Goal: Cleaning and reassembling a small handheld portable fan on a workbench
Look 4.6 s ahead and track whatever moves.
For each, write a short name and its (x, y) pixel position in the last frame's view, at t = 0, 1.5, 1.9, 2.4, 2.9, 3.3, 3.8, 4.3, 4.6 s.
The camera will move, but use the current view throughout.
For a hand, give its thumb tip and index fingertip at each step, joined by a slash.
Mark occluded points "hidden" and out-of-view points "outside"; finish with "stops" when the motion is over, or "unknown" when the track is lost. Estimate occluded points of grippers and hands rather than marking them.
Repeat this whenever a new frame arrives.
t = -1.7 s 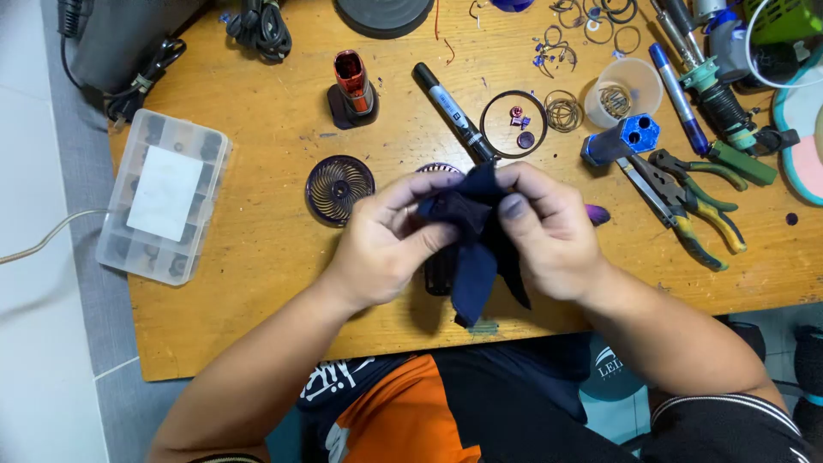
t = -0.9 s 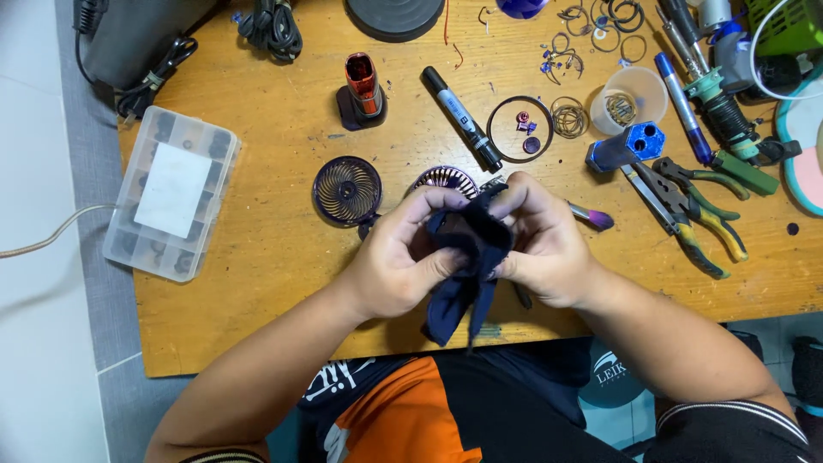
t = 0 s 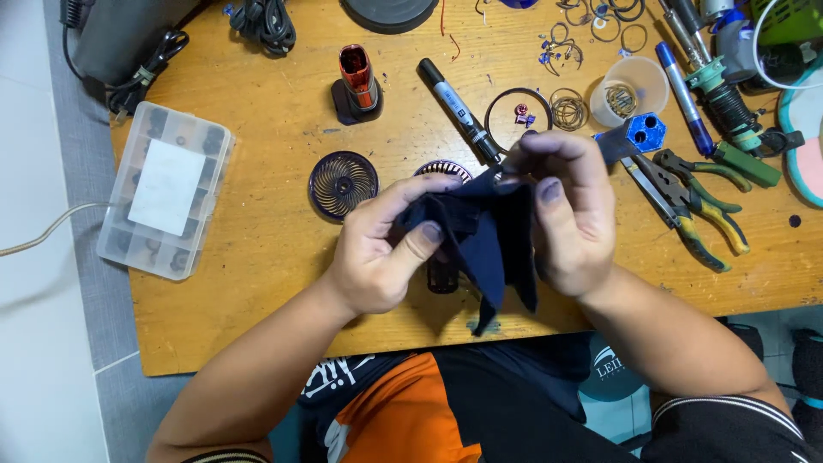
navy blue cloth: (482, 238) (444, 280) (404, 250) (292, 246) (320, 233) (329, 227) stops
dark purple rectangular battery cover: hidden (458, 237) (462, 234) (484, 175) (488, 207) (474, 264) (460, 265) (453, 269) (450, 269)
purple fan body with blades: (444, 199) (444, 199) (444, 199) (444, 199) (444, 199) (444, 199) (444, 199) (444, 199) (409, 202)
left hand: (439, 219)/(452, 182) (377, 244)/(381, 227) (327, 232)/(327, 206) (226, 254)/(241, 229) (298, 239)/(279, 200) (437, 308)/(429, 279) (442, 293)/(438, 279) (444, 291)/(435, 280) (448, 299)/(431, 282)
right hand: (555, 179)/(534, 143) (469, 233)/(430, 196) (456, 221)/(427, 202) (483, 199)/(482, 144) (493, 230)/(491, 191) (480, 293)/(489, 273) (457, 294)/(456, 279) (449, 288)/(458, 282) (450, 290)/(465, 284)

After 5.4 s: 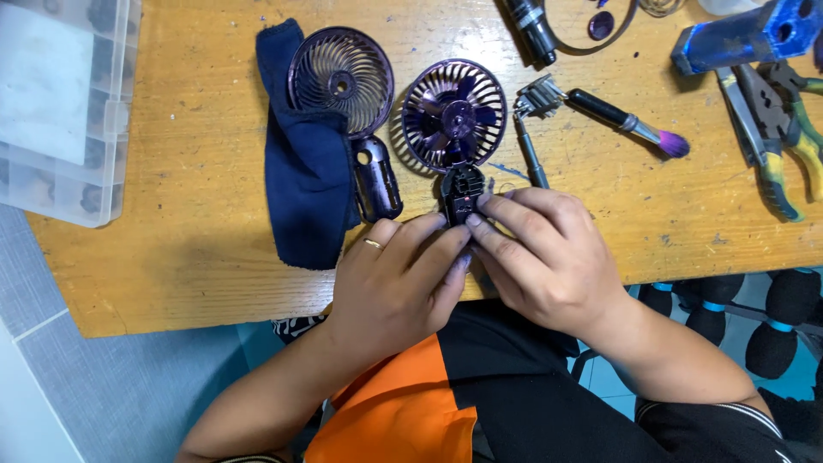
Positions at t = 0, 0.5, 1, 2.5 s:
navy blue cloth: (306, 157) (306, 157) (306, 157) (394, 244)
small shiny blue fan part: outside outside hidden (518, 141)
left hand: (464, 256)/(464, 233) (452, 235)/(460, 215) (442, 270)/(445, 255) (403, 206)/(416, 190)
right hand: (475, 244)/(473, 220) (669, 101)/(664, 68) outside (526, 161)/(539, 129)

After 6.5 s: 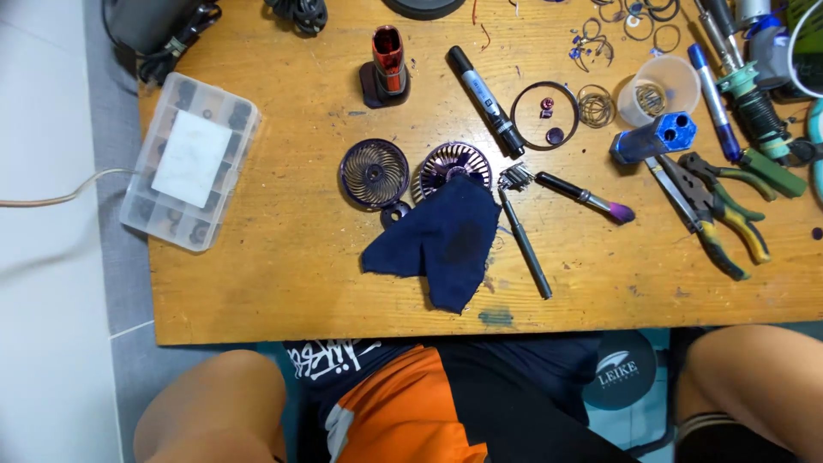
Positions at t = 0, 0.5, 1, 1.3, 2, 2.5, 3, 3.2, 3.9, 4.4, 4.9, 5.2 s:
navy blue cloth: (444, 240) (444, 240) (444, 240) (444, 240) (444, 240) (452, 240) (465, 201) (480, 202) (471, 257) (474, 254) (463, 255) (469, 261)
small shiny blue fan part: hidden hidden hidden (502, 162) (491, 183) (506, 157) hidden hidden hidden hidden hidden hidden

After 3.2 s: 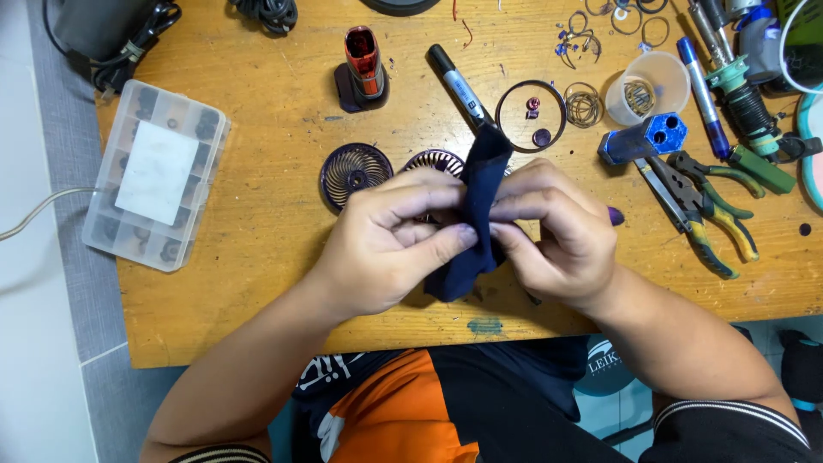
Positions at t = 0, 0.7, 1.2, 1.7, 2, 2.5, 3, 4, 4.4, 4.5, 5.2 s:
navy blue cloth: (473, 219) (465, 279) (469, 277) (457, 280) (463, 286) (476, 274) (476, 263) (480, 280) (480, 283) (481, 286) (477, 294)
left hand: (468, 236)/(471, 204) (473, 246)/(471, 238) (473, 244)/(472, 230) (471, 231)/(477, 227) (469, 225)/(462, 232) (475, 236)/(474, 235) (484, 244)/(481, 230) (475, 250)/(477, 239) (472, 247)/(482, 237) (470, 243)/(479, 239) (479, 237)/(459, 245)
right hand: (490, 224)/(492, 214) (488, 249)/(484, 240) (480, 243)/(480, 234) (483, 239)/(485, 226) (484, 244)/(485, 232) (497, 235)/(488, 234) (500, 218)/(487, 231) (495, 235)/(487, 244) (484, 240)/(481, 242) (484, 241)/(481, 241) (493, 245)/(488, 237)

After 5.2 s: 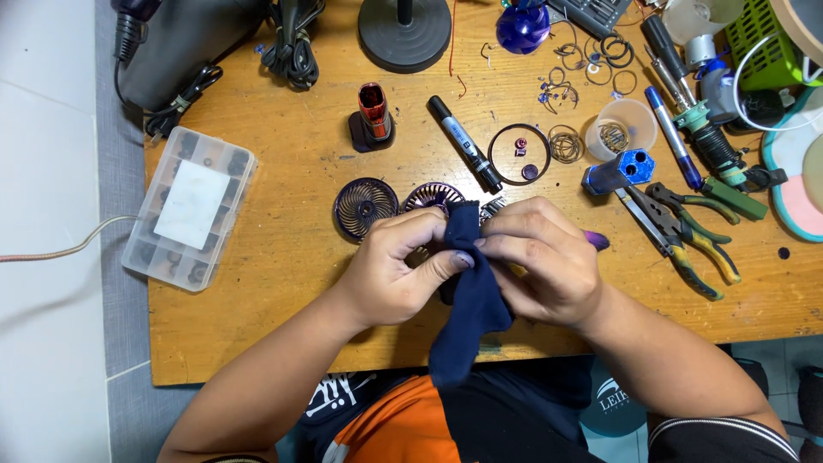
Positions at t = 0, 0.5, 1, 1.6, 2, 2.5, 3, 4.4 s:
left hand: (471, 250)/(455, 259) (465, 247)/(465, 256) (465, 252)/(469, 254) (461, 253)/(463, 257) (460, 251)/(468, 250) (460, 250)/(463, 253) (469, 259)/(475, 251) (472, 270)/(478, 241)

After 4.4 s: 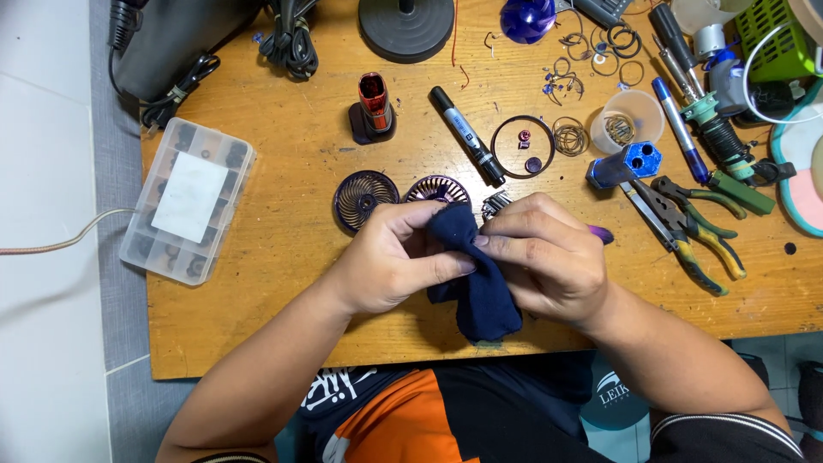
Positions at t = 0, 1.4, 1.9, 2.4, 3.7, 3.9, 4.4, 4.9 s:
navy blue cloth: (477, 275) (481, 265) (481, 271) (471, 266) (476, 289) (468, 291) (316, 264) (316, 264)
small shiny blue fan part: hidden hidden (490, 245) (481, 251) (494, 261) (495, 262) (502, 219) (502, 240)
left hand: (473, 264)/(480, 235) (474, 239)/(474, 235) (478, 251)/(473, 242) (468, 248)/(467, 247) (472, 257)/(477, 246) (461, 260)/(476, 247) (320, 259)/(274, 210) (482, 304)/(484, 239)
right hand: (484, 248)/(473, 252) (492, 229)/(488, 229) (497, 242)/(499, 240) (491, 253)/(489, 249) (486, 258)/(482, 251) (502, 263)/(505, 253) (510, 223)/(510, 212) (511, 245)/(515, 230)

